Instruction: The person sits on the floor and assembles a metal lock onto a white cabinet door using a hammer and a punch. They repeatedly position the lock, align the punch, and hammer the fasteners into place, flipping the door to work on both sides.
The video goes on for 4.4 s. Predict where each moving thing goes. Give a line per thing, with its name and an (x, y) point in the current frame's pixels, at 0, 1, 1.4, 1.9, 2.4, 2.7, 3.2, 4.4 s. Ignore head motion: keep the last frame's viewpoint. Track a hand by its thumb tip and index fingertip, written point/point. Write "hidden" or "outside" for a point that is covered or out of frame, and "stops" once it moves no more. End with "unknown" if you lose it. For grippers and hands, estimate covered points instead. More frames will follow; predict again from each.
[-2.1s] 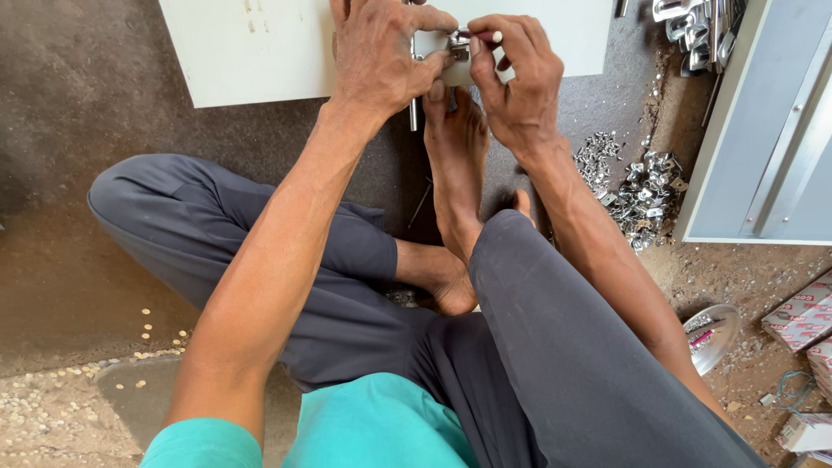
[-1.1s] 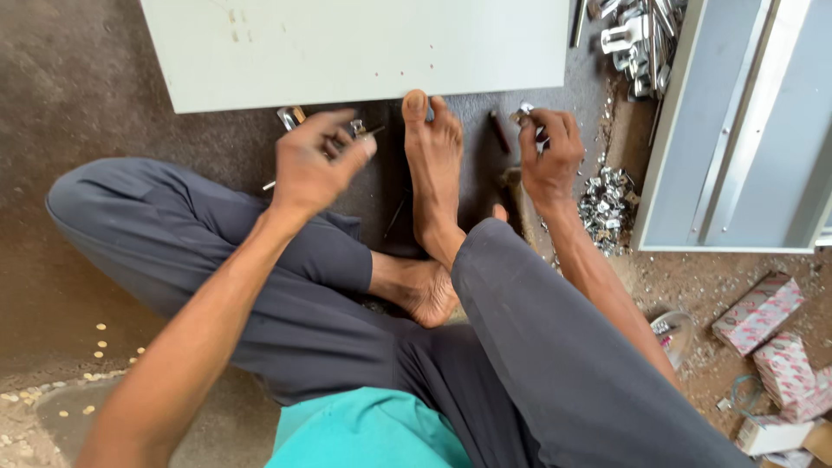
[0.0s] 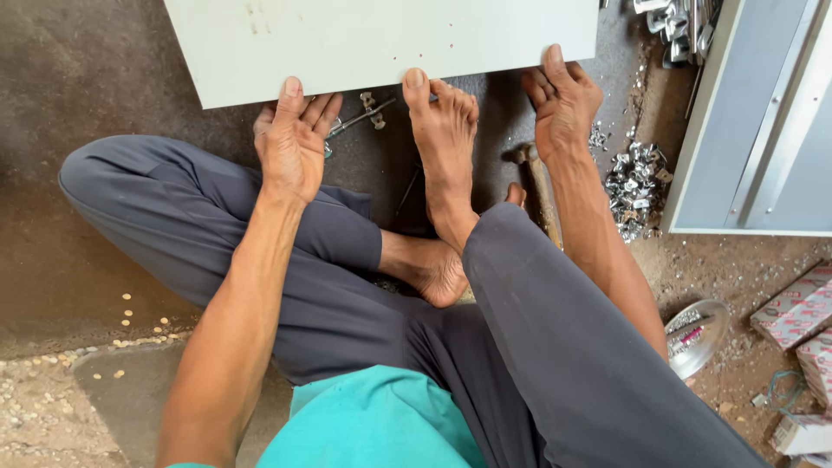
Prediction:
white metal cabinet door: (383, 39) (420, 54) stops
wooden-handled hammer: (543, 192) (543, 153) (544, 133) (573, 119) (697, 141) (577, 117) (575, 107) (772, 133)
steel punch: (410, 189) (418, 52) (435, 62) (437, 31) (472, 29) (468, 28) (481, 15) outside
left hand: (291, 86)/(305, 77) (406, 48)/(411, 31) (413, 46)/(418, 34) (413, 17)/(424, 9) (436, 30)/(443, 15) (436, 28)/(444, 12) (459, 3)/(458, 7) (461, 22)/(471, 1)
right hand: (553, 51)/(549, 56) (555, 224)/(561, 195) (559, 183)/(560, 167) (557, 180)/(558, 154) (571, 177)/(565, 174) (548, 173)/(555, 158) (561, 180)/(566, 166) (621, 190)/(613, 174)

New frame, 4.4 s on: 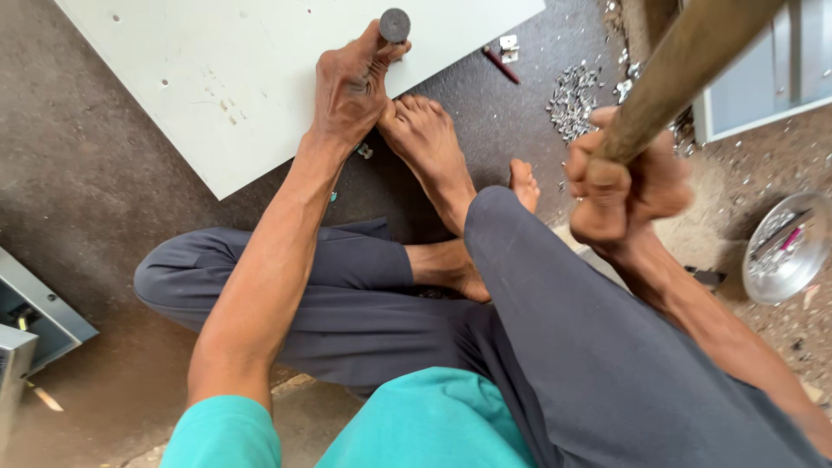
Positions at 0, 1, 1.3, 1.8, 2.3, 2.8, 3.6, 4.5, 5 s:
white metal cabinet door: (286, 58) (314, 60) (334, 63) stops
wooden-handled hammer: (676, 72) outside (390, 73) (541, 29) (398, 53) (580, 62) (532, 147) (499, 149) (499, 149)
steel punch: (393, 32) (122, 133) (282, 15) (305, 24) (305, 12) (334, 4) (360, 194) (385, 233) (385, 233)
steel latch rod with hasp: (350, 173) (350, 173) (350, 173) (350, 173) (350, 173) (350, 173) (350, 173) (340, 201) (322, 197)
small steel guide bracket: hidden hidden hidden hidden hidden hidden hidden (325, 212) (292, 228)
left hand: (399, 47)/(398, 27) (163, 126)/(164, 108) outside (315, 14)/outside (311, 5)/outside outside (360, 185)/(346, 167) (331, 220)/(321, 202) (285, 235)/(274, 199)
right hand: (594, 153)/(580, 140) (539, 30)/(553, 37) (444, 125)/(445, 94) (532, 89)/(530, 90) (467, 105)/(463, 64) (531, 87)/(520, 88) (559, 178)/(571, 150) (615, 76)/(618, 72) (596, 82)/(600, 77)

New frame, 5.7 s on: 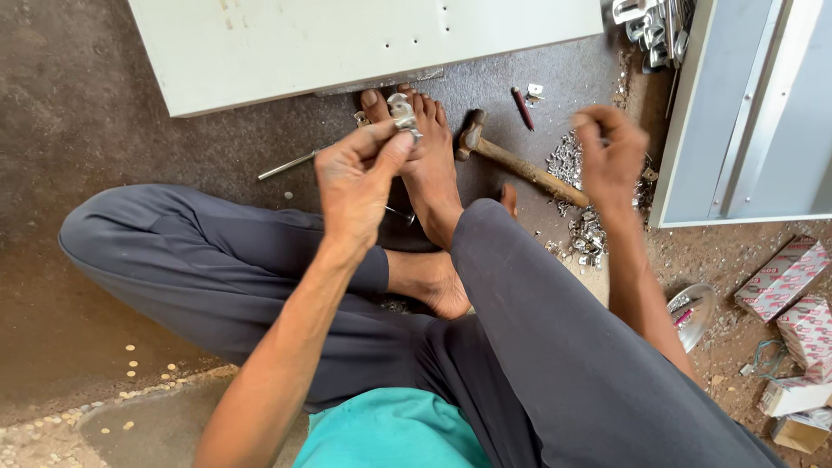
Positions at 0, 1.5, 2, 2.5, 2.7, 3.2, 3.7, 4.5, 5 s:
white metal cabinet door: (358, 39) (362, 23) outside outside outside outside outside outside (324, 17)
wooden-handled hammer: (517, 165) (517, 165) (517, 165) (517, 165) (517, 165) (517, 165) (517, 165) (523, 148) (427, 71)
small steel guide bracket: (404, 117) (400, 23) (389, 10) hidden hidden hidden hidden hidden hidden
grey iron anvil block: (383, 81) (383, 81) (383, 81) (383, 81) (382, 58) (379, 3) (384, 17) (392, 39) (392, 39)
left hand: (406, 138)/(406, 117) (389, 20)/(379, 7) (138, 39)/(148, 12) (438, 18)/(448, 14) (381, 12)/(395, 32) outside (346, 61)/(333, 75) (355, 43)/(348, 31) (358, 50)/(346, 31)
right hand: (580, 121)/(574, 118) (419, 19)/(424, 5) (381, 69)/(384, 9) outside outside/(413, 19) (352, 49)/outside (492, 14)/(497, 29) (551, 189)/(564, 175) (481, 143)/(486, 151)

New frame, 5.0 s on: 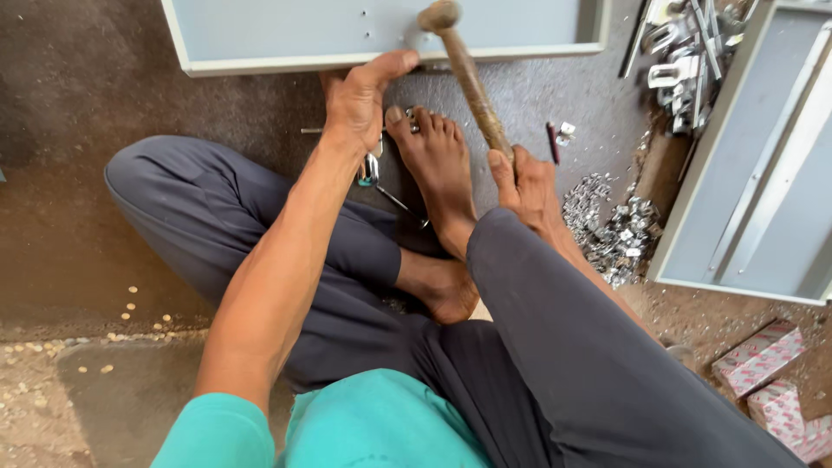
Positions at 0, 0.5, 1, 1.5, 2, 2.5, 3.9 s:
white metal cabinet door: (383, 26) (383, 25) (354, 11) (438, 10) (441, 20) (419, 7) outside
wooden-handled hammer: (471, 88) (655, 165) (625, 37) (537, 89) (652, 170) (528, 89) (596, 146)
small steel catch bracket: (566, 134) (566, 134) (566, 134) (566, 134) (566, 134) (566, 134) (530, 138)
left hand: (409, 60)/(399, 42) (405, 60)/(393, 36) (384, 5)/(385, 10) (423, 48)/(396, 12) (422, 47)/(403, 24) (415, 47)/(389, 16) (444, 140)/(441, 121)
right hand: (503, 161)/(504, 170) (407, 137)/(397, 108) (544, 58)/(575, 68) (511, 170)/(504, 172) (420, 132)/(431, 117) (505, 160)/(508, 179) (561, 158)/(568, 154)

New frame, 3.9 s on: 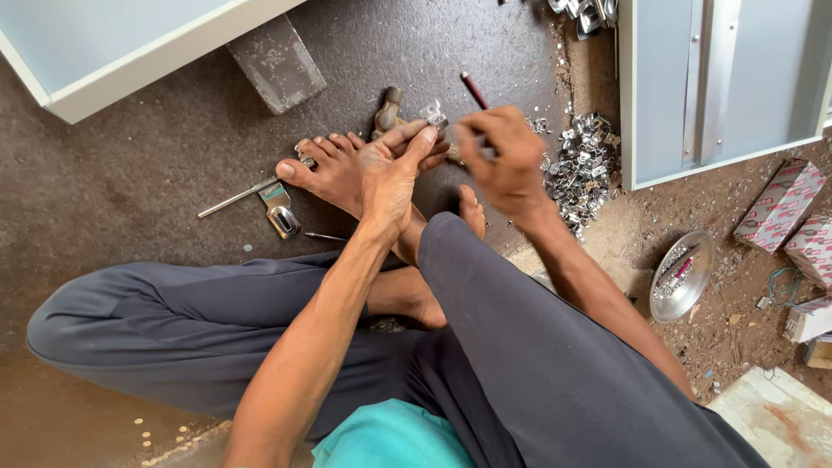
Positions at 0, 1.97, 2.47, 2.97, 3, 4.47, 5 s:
white metal cabinet door: (117, 39) hidden hidden outside outside outside outside

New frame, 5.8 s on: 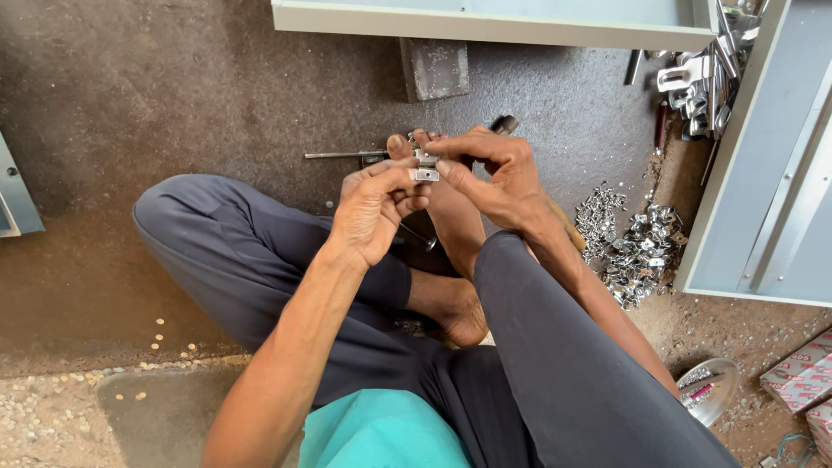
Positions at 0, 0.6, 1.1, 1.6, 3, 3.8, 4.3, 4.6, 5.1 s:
white metal cabinet door: (494, 18) (494, 18) (494, 18) (494, 18) outside outside outside outside outside
small steel catch bracket: (425, 166) (438, 190) (433, 183) (434, 195) hidden hidden hidden hidden hidden
left hand: (408, 170)/(421, 161) (415, 198)/(432, 190) (423, 191)/(425, 178) (424, 192)/(427, 183) unknown
right hand: (447, 170)/(432, 144) (449, 185)/(440, 170) (453, 199)/(438, 181) (450, 213)/(446, 191) outside outside (535, 40)/(507, 53) (514, 62)/(496, 67) (523, 47)/(515, 50)

